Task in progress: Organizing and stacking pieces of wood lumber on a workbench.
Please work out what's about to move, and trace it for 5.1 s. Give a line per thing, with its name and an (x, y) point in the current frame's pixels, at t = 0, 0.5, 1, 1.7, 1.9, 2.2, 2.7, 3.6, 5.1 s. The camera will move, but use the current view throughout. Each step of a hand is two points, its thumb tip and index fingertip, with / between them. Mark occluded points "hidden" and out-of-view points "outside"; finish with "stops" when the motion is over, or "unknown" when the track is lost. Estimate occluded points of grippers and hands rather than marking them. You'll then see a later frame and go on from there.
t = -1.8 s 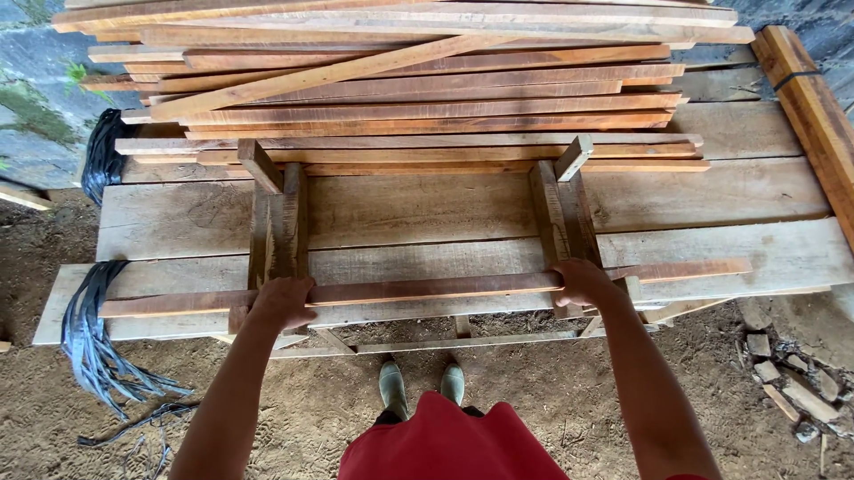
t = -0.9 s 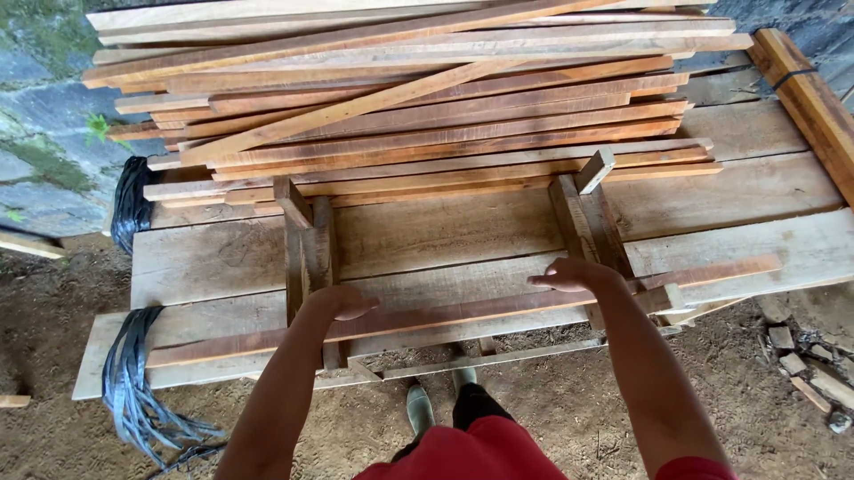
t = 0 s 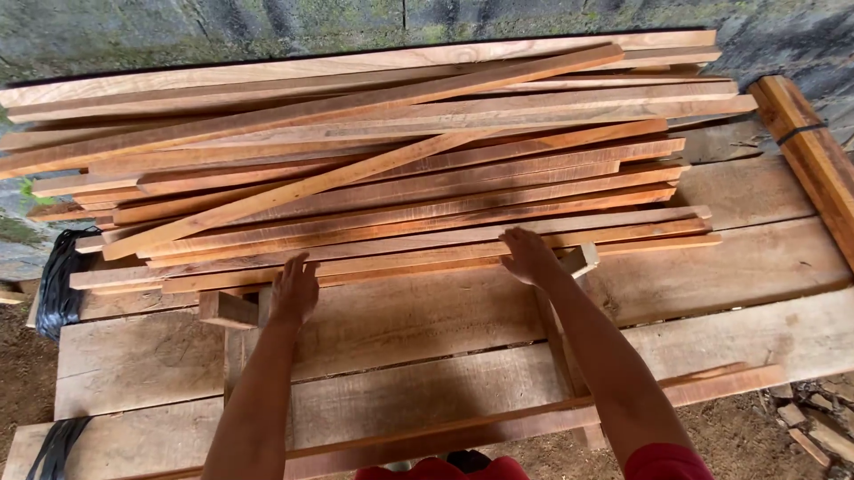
reddish-brown wooden slat: (420, 213) (410, 211) (410, 215) (408, 233) (408, 229) (415, 240) (415, 238) (443, 278) (433, 452)
left hand: (312, 282)/(316, 266) (311, 241)/(306, 216) (311, 245)/(307, 228) (316, 263)/(307, 247) (331, 263)/(327, 231) (329, 268)/(327, 249) (317, 261)/(316, 248) (329, 311)/(319, 279) (395, 475)/outside
right hand: (503, 260)/(501, 238) (483, 222)/(484, 190) (485, 217)/(482, 192) (492, 235)/(489, 204) (489, 241)/(491, 212) (489, 245)/(489, 225) (496, 241)/(494, 219) (554, 257)/(558, 251) (504, 446)/(528, 438)

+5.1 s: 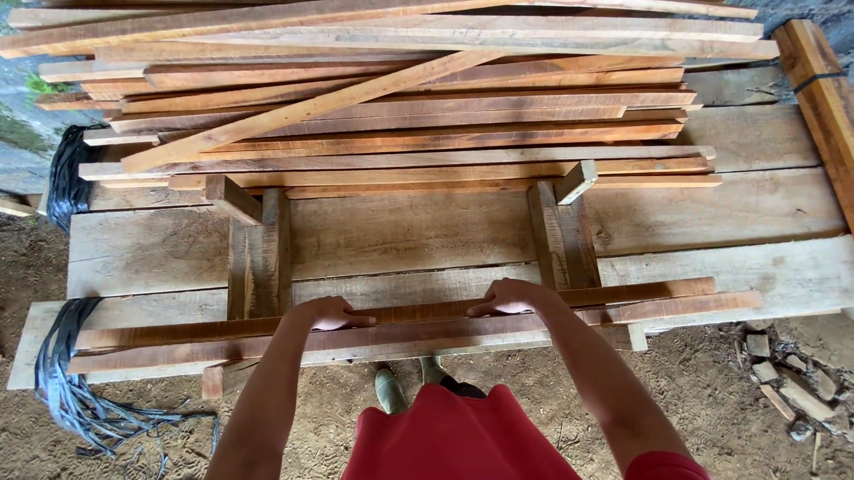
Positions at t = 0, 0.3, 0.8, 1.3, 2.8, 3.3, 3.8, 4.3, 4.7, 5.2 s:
golden-orange wooden slat: (440, 173) (440, 173) (440, 173) (440, 173) (432, 179) (430, 186) (433, 184) (426, 157) (422, 155) (406, 203)
left hand: (371, 323)/(346, 332) (420, 319)/(398, 323) (330, 323)/(316, 312) (339, 287)/(314, 294) (339, 184)/(340, 164) (342, 185)/(335, 174) (340, 173)/(337, 170) (335, 156)/(331, 148) (384, 154)/(375, 139) (359, 200)/(358, 190)
right hand: (471, 315)/(495, 318) (428, 320)/(454, 321) (511, 302)/(526, 287) (508, 270)/(521, 275) (484, 175)/(488, 156) (485, 182)/(489, 161) (486, 181)/(493, 163) (495, 148)/(510, 129) (476, 144)/(487, 131) (454, 193)/(457, 177)

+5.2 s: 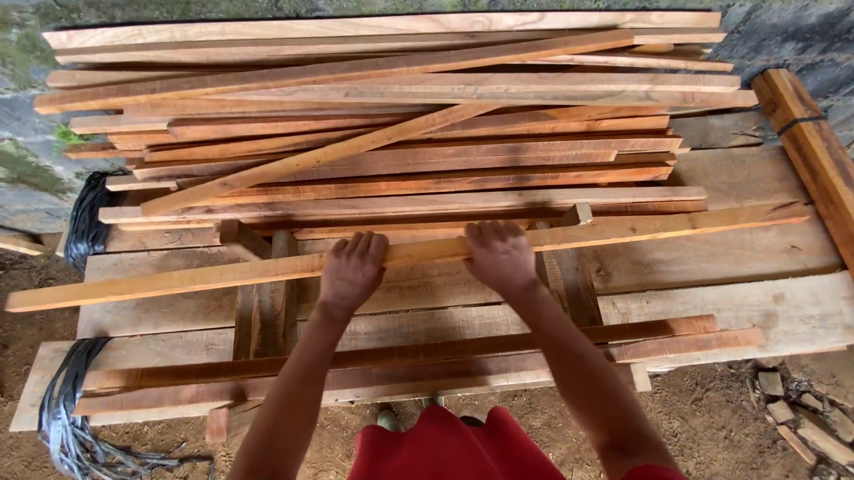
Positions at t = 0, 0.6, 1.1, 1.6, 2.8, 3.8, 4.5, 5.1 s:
golden-orange wooden slat: (420, 252) (410, 325) (417, 353) (416, 364) (413, 365) (416, 355) (413, 351) (406, 351)
left hand: (377, 257)/(376, 249) (335, 347)/(321, 321) (352, 372)/(345, 364) (342, 371)/(345, 370) (364, 373)/(355, 376) (335, 357)/(324, 361) (354, 361)/(335, 354) (356, 300)/(346, 300)
right hand: (471, 249)/(474, 234) (513, 329)/(526, 300) (521, 353)/(520, 338) (525, 357)/(523, 348) (493, 360)/(497, 350) (543, 345)/(553, 341) (489, 353)/(493, 344) (483, 285)/(491, 273)

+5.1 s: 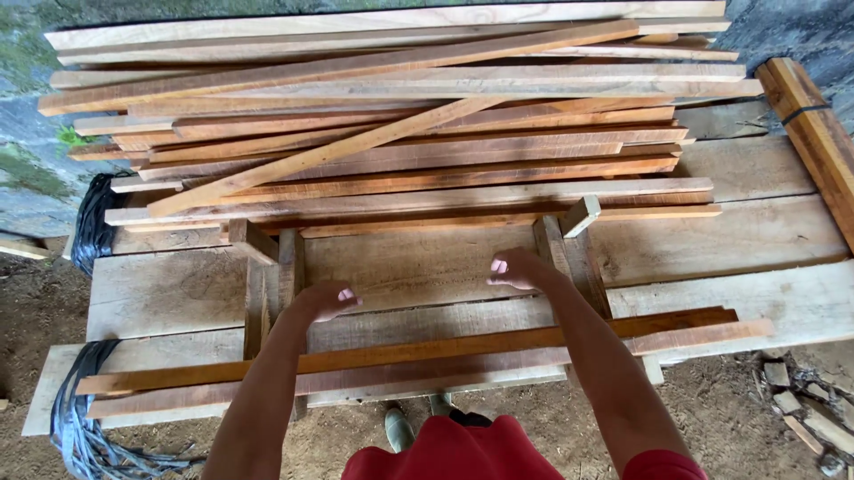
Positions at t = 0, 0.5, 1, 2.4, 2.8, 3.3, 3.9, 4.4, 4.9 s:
orange wooden slat with dark knot: (460, 221) (460, 221) (452, 222) (430, 158) (410, 152) (400, 217) (401, 331) (425, 364) (425, 371)
left hand: (360, 302)/(349, 303) (363, 248)/(359, 216) (366, 244)/(365, 220) (337, 147)/(335, 139) (371, 158)/(357, 137) (376, 212)/(370, 206) (350, 353)/(328, 337) (371, 376)/(356, 369) (370, 384)/(360, 375)
right hand: (486, 285)/(494, 273) (503, 230)/(503, 210) (506, 226)/(505, 213) (516, 174)/(523, 159) (487, 160)/(496, 143) (441, 236)/(459, 212) (494, 341)/(511, 314) (511, 366)/(520, 348) (514, 376)/(526, 357)

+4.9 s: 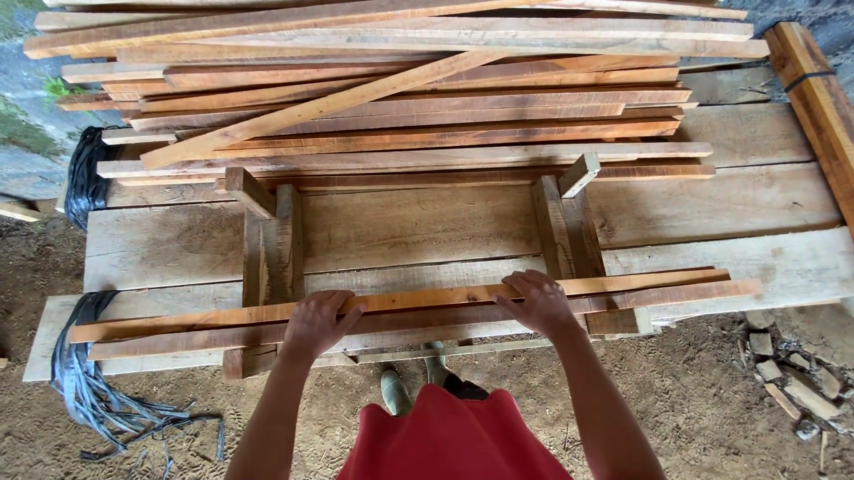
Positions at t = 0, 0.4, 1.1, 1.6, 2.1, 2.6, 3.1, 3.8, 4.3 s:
pinkish-brown wooden slat: (430, 320) (430, 320) (430, 320) (424, 317) (425, 312) (419, 308) stops
left hand: (359, 307)/(349, 301) (355, 296)/(339, 282) (322, 310)/(316, 308) (305, 304)/(303, 308) (417, 335)/(393, 299) (308, 333)/(311, 297) (299, 329)/(303, 301) (346, 278)/(316, 289) (350, 184)/(341, 178)
right hand: (494, 300)/(506, 286) (502, 289)/(510, 273) (524, 292)/(534, 282) (542, 281)/(553, 280) (446, 331)/(458, 293) (539, 310)/(539, 271) (540, 309)/(544, 275) (514, 256)/(526, 261) (490, 177)/(496, 165)

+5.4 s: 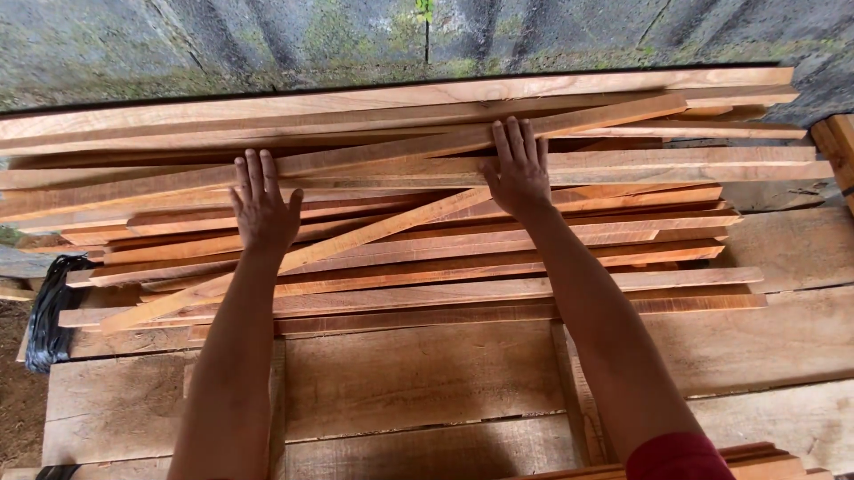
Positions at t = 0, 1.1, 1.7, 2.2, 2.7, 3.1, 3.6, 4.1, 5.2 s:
yellowish-tan wooden slat: (344, 243) (340, 233) (380, 234) (399, 310) (419, 440) (418, 450) outside stops
left hand: (297, 195)/(264, 154) (333, 248)/(337, 228) (302, 259)/(281, 237) (304, 347)/(271, 323) outside/(324, 475) outside outside outside outside
right hand: (479, 166)/(494, 124) (482, 189)/(481, 181) (481, 242)/(498, 218) (500, 329)/(523, 301) (533, 465)/(540, 432) (519, 463)/(541, 446) outside outside outside

